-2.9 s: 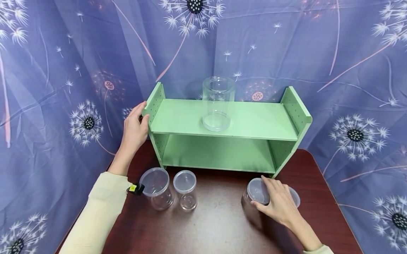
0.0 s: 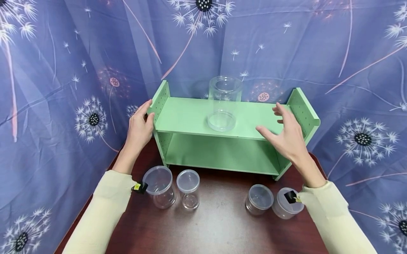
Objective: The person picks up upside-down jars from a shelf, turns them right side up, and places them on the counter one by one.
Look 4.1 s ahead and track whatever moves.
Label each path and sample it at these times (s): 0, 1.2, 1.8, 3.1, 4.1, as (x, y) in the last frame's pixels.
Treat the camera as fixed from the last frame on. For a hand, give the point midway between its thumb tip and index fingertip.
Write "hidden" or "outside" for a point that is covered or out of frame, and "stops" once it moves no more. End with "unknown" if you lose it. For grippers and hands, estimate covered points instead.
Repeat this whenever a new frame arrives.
tall clear plastic jar with lid: (224, 104) (224, 104) (224, 104) (258, 110) (305, 132)
right hand: (269, 114) (234, 89) (231, 89) (267, 95) (323, 121)

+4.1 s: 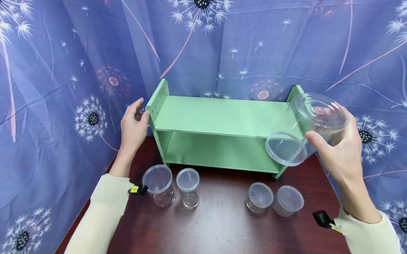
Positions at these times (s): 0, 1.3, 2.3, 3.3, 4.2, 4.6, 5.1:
tall clear plastic jar with lid: (305, 130) (289, 160) (269, 177) (258, 182) (249, 185) (247, 184) (239, 179)
left hand: (147, 104) (167, 142) (211, 166) (230, 186) (232, 190) (229, 188) (219, 178)
right hand: (322, 119) (307, 153) (290, 169) (282, 177) (271, 182) stops

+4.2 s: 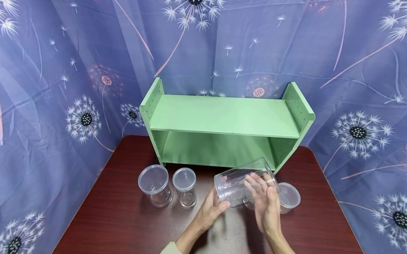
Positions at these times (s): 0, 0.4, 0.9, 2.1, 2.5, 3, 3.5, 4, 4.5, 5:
tall clear plastic jar with lid: (245, 183) (244, 183) (236, 178) (216, 170) (212, 168) (209, 166) (213, 169) (217, 173) (221, 180) (226, 185)
left hand: (228, 189) (226, 187) (215, 178) (198, 162) (196, 156) (198, 154) (210, 158) (216, 162) (225, 170) (230, 177)
right hand: (268, 180) (264, 180) (265, 178) (327, 130) (330, 113) (320, 108) (314, 109) stops

